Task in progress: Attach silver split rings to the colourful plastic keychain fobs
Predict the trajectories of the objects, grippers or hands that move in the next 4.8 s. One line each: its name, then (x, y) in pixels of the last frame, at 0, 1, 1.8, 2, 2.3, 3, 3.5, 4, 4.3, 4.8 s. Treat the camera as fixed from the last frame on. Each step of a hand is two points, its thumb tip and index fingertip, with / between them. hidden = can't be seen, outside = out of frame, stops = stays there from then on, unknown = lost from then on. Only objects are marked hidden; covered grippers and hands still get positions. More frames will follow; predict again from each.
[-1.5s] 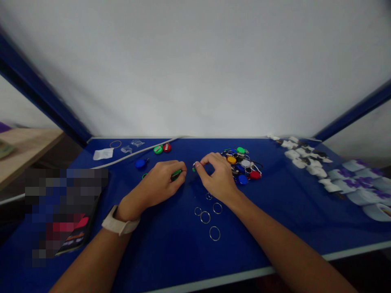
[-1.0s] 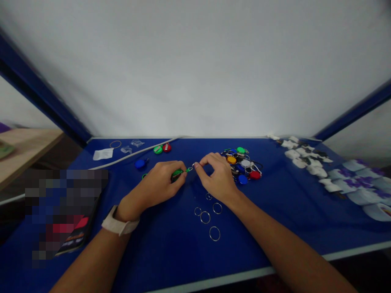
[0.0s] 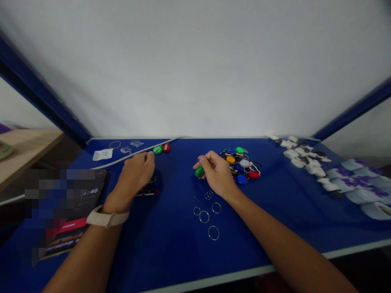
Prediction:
green retractable keychain fob: (199, 172) (189, 177) (154, 156) (160, 157) (158, 158) (179, 170) (185, 162) (178, 161) (164, 150) (168, 154)
green carabiner clip: (152, 180) hidden (160, 177) (159, 177) (171, 175) (176, 174) (176, 174) (176, 174) (176, 170) (181, 178)
left hand: (151, 154)/(153, 166) (193, 182)/(189, 178) (156, 143)/(155, 147) (158, 143)/(153, 146) (159, 144)/(154, 146) (179, 152)/(173, 156) (177, 157)/(169, 156) (186, 162)/(185, 166) (172, 148)/(172, 152) (177, 151)/(177, 152)
right hand: (199, 157)/(201, 165) (190, 165)/(194, 173) (178, 194)/(165, 182) (174, 201)/(163, 186) (180, 188)/(174, 183) (184, 178)/(183, 179) (194, 166)/(191, 168) (195, 163)/(188, 163) (182, 185)/(174, 176) (183, 182)/(182, 178)

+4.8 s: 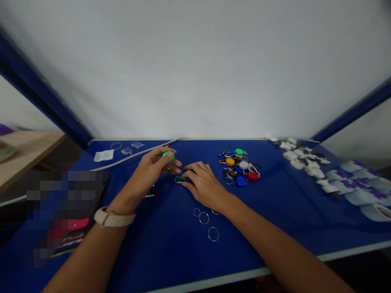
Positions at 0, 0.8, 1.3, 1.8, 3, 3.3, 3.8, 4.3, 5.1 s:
green retractable keychain fob: (169, 156) (172, 168) (174, 170) (177, 169) (181, 166) (228, 152) hidden hidden (240, 165)
green retractable keychain fob: (158, 151) (158, 151) (158, 151) (158, 151) (158, 151) (158, 151) (158, 151) (162, 169) (172, 176)
green carabiner clip: (181, 180) (186, 169) (188, 173) (193, 166) (196, 163) (230, 141) hidden hidden hidden
left hand: (177, 153)/(177, 153) (186, 168)/(183, 175) (188, 170)/(184, 176) (184, 169)/(183, 174) (184, 170)/(185, 164) (178, 165)/(179, 156) (153, 159)/(155, 152) (162, 165)/(165, 153) (175, 180)/(180, 172)
right hand: (182, 183)/(182, 179) (191, 170)/(188, 168) (186, 178)/(190, 177) (194, 169)/(196, 172) (198, 161)/(199, 170) (234, 140)/(229, 145) (236, 149)/(239, 154) (219, 150)/(219, 154) (209, 197)/(209, 195)

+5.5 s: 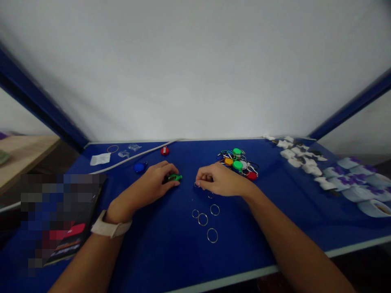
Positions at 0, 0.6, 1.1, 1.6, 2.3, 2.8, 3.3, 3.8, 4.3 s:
green retractable keychain fob: (173, 177) (179, 174) (181, 174) (181, 169) (142, 144) (144, 145) (150, 148) (155, 152) (160, 156)
green carabiner clip: hidden hidden hidden (136, 198) (136, 198) (137, 201) (135, 210) (146, 225) (162, 190)
small silver split ring: (197, 186) (186, 175) (187, 173) hidden hidden hidden hidden hidden hidden
left hand: (177, 181)/(179, 177) (182, 180)/(184, 172) (185, 181)/(187, 172) (185, 174)/(188, 168) (151, 145)/(143, 140) (148, 144)/(143, 141) (156, 149)/(149, 145) (159, 151)/(153, 147) (160, 149)/(159, 149)
right hand: (197, 185)/(197, 187) (187, 173)/(185, 176) (189, 171)/(188, 178) (186, 172)/(185, 178) (157, 225)/(147, 205) (155, 223)/(145, 210) (152, 227)/(149, 223) (151, 229)/(152, 220) (165, 196)/(168, 197)

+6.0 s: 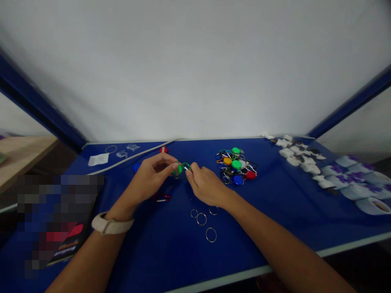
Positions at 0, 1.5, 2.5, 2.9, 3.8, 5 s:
green retractable keychain fob: (178, 169) (174, 159) (163, 162) (166, 167) (172, 170) (169, 176)
green carabiner clip: (187, 168) (185, 170) (164, 168) hidden hidden (165, 192)
large silver split ring: (201, 219) (201, 219) (199, 207) (196, 177) (185, 171) (181, 170)
left hand: (181, 165)/(179, 166) (172, 156)/(170, 156) (167, 152)/(165, 155) (172, 157)/(170, 158) (185, 168)/(183, 175) (184, 166)/(175, 177)
right hand: (186, 172)/(189, 176) (183, 174)/(187, 182) (202, 201)/(202, 205) (198, 174)/(198, 175) (189, 170)/(190, 171) (187, 175)/(182, 174)

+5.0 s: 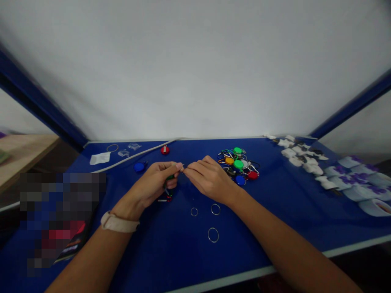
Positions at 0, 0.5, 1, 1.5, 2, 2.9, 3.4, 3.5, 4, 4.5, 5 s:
green retractable keychain fob: (171, 176) (168, 175) (169, 165) (171, 174) (169, 172) (170, 172) (171, 173) (171, 173) (170, 175) (171, 178) (171, 173)
large silver split ring: (183, 169) (182, 169) (185, 171) (184, 174) (183, 176) (183, 175) (184, 175) (184, 175) (182, 178) (184, 179) (185, 173)
left hand: (187, 166)/(177, 176) (184, 165)/(177, 175) (174, 164)/(178, 165) (182, 172)/(184, 171) (180, 169)/(180, 173) (183, 172)/(183, 176) (183, 173)/(184, 175) (184, 174)/(184, 177) (184, 179)/(182, 180) (182, 181)/(183, 183) (184, 172)/(185, 176)
right hand: (189, 175)/(184, 174) (188, 175)/(184, 175) (191, 172)/(187, 175) (190, 175)/(188, 180) (190, 176)/(188, 180) (188, 176)/(187, 180) (189, 176)/(188, 180) (189, 176)/(188, 180) (186, 179)/(188, 183) (186, 181)/(188, 185) (191, 170)/(187, 165)

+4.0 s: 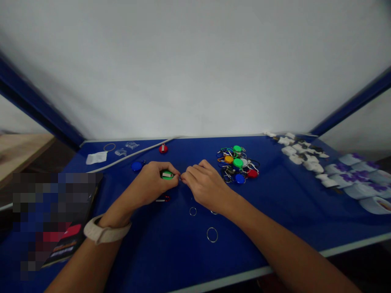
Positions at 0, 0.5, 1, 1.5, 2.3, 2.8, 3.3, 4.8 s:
large silver split ring: (180, 177) (182, 179) (183, 172) (184, 179) (184, 175) (184, 174) (184, 175) (196, 160)
right hand: (184, 179)/(186, 182) (184, 180)/(186, 184) (189, 169)/(185, 164) (186, 177)/(190, 181) (187, 173)/(190, 177) (187, 173)/(188, 174) (189, 170)/(189, 167) (195, 157)/(200, 163)

